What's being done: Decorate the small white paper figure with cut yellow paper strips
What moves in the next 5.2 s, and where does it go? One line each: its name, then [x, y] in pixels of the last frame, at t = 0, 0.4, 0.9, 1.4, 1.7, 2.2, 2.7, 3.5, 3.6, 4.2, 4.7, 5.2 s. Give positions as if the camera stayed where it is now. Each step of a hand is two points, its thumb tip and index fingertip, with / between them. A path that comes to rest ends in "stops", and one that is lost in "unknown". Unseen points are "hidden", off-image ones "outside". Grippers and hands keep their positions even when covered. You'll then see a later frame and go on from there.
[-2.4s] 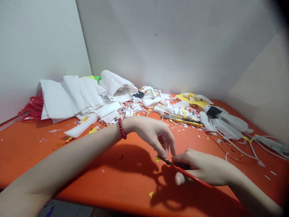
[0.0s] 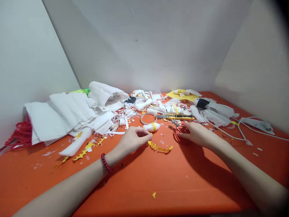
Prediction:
small white paper figure with yellow bands: [152, 127] [152, 127] [152, 127] [152, 127] [154, 127] [152, 128] [152, 130] [152, 130] [152, 130] [152, 132] stops
left hand: [151, 137]/[151, 141] [154, 140]/[154, 144] [158, 143]/[158, 146] [158, 137]/[158, 141] [153, 132]/[153, 136] [151, 129]/[150, 133] [150, 130]/[149, 133] [150, 131]/[150, 135] [150, 131]/[150, 135] [149, 132]/[149, 136] [150, 133]/[151, 136] [151, 134]/[152, 136]
right hand: [180, 133]/[187, 136] [169, 133]/[164, 133] [162, 142]/[162, 145] [161, 136]/[162, 142] [164, 131]/[161, 130] [158, 130]/[155, 126] [157, 132]/[155, 128] [159, 133]/[156, 130] [159, 133]/[157, 131] [158, 135]/[156, 134] stops

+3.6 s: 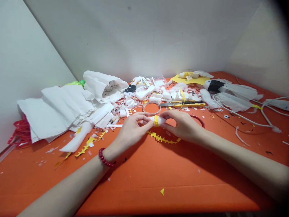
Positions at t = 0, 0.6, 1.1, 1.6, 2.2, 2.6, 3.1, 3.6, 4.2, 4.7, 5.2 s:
small white paper figure with yellow bands: [156, 121] [156, 122] [157, 123] [158, 123] [161, 121] [160, 121] [159, 123] [159, 124] [159, 124] [162, 121] [165, 112]
left hand: [153, 123]/[153, 127] [152, 124]/[152, 128] [153, 125]/[155, 128] [154, 126]/[156, 128] [155, 122]/[155, 125] [154, 124]/[154, 126] [154, 124]/[155, 127] [154, 126]/[156, 129] [154, 126]/[155, 131] [153, 122]/[154, 125] [150, 119]/[148, 122]
right hand: [164, 124]/[161, 121] [163, 126]/[161, 125] [164, 127]/[161, 125] [164, 127]/[162, 125] [169, 126]/[165, 122] [170, 125]/[166, 121] [169, 127]/[164, 124] [169, 127]/[163, 125] [170, 129]/[163, 126] [172, 124]/[168, 121] [174, 116]/[173, 113]

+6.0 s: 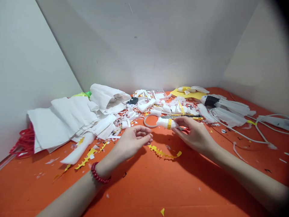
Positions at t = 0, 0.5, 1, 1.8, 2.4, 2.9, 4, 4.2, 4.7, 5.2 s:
small white paper figure with yellow bands: [168, 124] [167, 124] [161, 131] [159, 135] [158, 137] [158, 138] [160, 136] [160, 136] [158, 137] [157, 135]
left hand: [153, 137]/[151, 134] [151, 134]/[151, 136] [154, 133]/[155, 134] [156, 135]/[157, 139] [156, 136]/[159, 143] [156, 137]/[159, 143] [156, 135]/[160, 138] [156, 135]/[160, 140] [156, 137]/[159, 142] [154, 134]/[160, 137]
right hand: [175, 129]/[174, 124] [175, 131]/[175, 124] [172, 137]/[168, 132] [169, 140]/[164, 136] [169, 141]/[163, 137] [169, 142]/[162, 139] [170, 141]/[165, 137] [171, 141]/[165, 136] [169, 142]/[163, 138] [172, 142]/[158, 137]

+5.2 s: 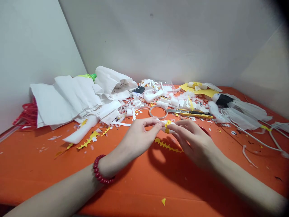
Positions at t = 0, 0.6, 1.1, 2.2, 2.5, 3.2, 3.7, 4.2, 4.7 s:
red-handled scissors: [202, 130] [202, 130] [202, 130] [202, 130] [202, 130] [194, 130] [194, 125] [192, 140] [188, 157]
small white paper figure with yellow bands: [166, 126] [168, 124] [165, 123] [162, 121] stops
curved jagged yellow paper strip: [168, 146] [168, 146] [168, 146] [168, 146] [168, 146] [159, 132] [148, 129] [162, 123] [162, 129]
left hand: [164, 123]/[169, 128] [162, 122]/[159, 119] [164, 123]/[158, 116] [159, 121]/[159, 119] [155, 117]/[156, 113] [161, 130]/[163, 128] [159, 129]/[159, 126] [161, 129]/[164, 129] [160, 131]/[168, 125]
right hand: [179, 135]/[166, 128] [180, 133]/[175, 123] [177, 133]/[176, 124] [189, 119]/[185, 122] [195, 118]/[191, 121] [193, 135]/[205, 139] [191, 133]/[189, 125] [180, 147]/[186, 147] [174, 157]/[186, 163]

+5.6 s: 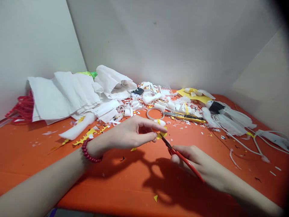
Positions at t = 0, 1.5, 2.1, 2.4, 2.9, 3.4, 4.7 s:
red-handled scissors: [182, 158] [182, 169] [184, 174] [185, 178] [186, 185] [187, 187] [192, 166]
curved jagged yellow paper strip: [160, 136] [159, 148] [157, 156] [156, 159] [155, 171] [155, 173] [164, 147]
left hand: [156, 136]/[167, 134] [159, 142]/[166, 138] [160, 150]/[168, 147] [160, 155]/[168, 153] [163, 170]/[172, 165] [165, 173]/[175, 169] [162, 153]/[159, 160]
right hand: [168, 160]/[180, 166] [170, 170]/[181, 180] [172, 173]/[184, 187] [174, 188]/[187, 194] [173, 186]/[186, 200] [175, 195]/[187, 201] [180, 170]/[192, 179]

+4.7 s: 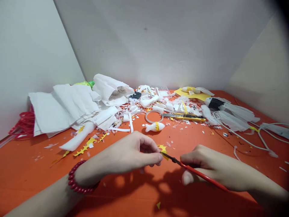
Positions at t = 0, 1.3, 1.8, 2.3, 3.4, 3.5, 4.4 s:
red-handled scissors: [192, 170] [198, 139] stops
curved jagged yellow paper strip: [163, 151] [171, 133] [170, 133] [155, 138] stops
left hand: [160, 158]/[159, 165] [164, 147]/[168, 142] [163, 149]/[166, 144] [152, 129]/[153, 130] [155, 130]/[155, 135] stops
right hand: [180, 175]/[194, 182] [175, 145]/[166, 144] [172, 144]/[169, 146] [167, 132]/[163, 126] [163, 132]/[161, 133] [162, 133]/[161, 134] [162, 134]/[160, 136]

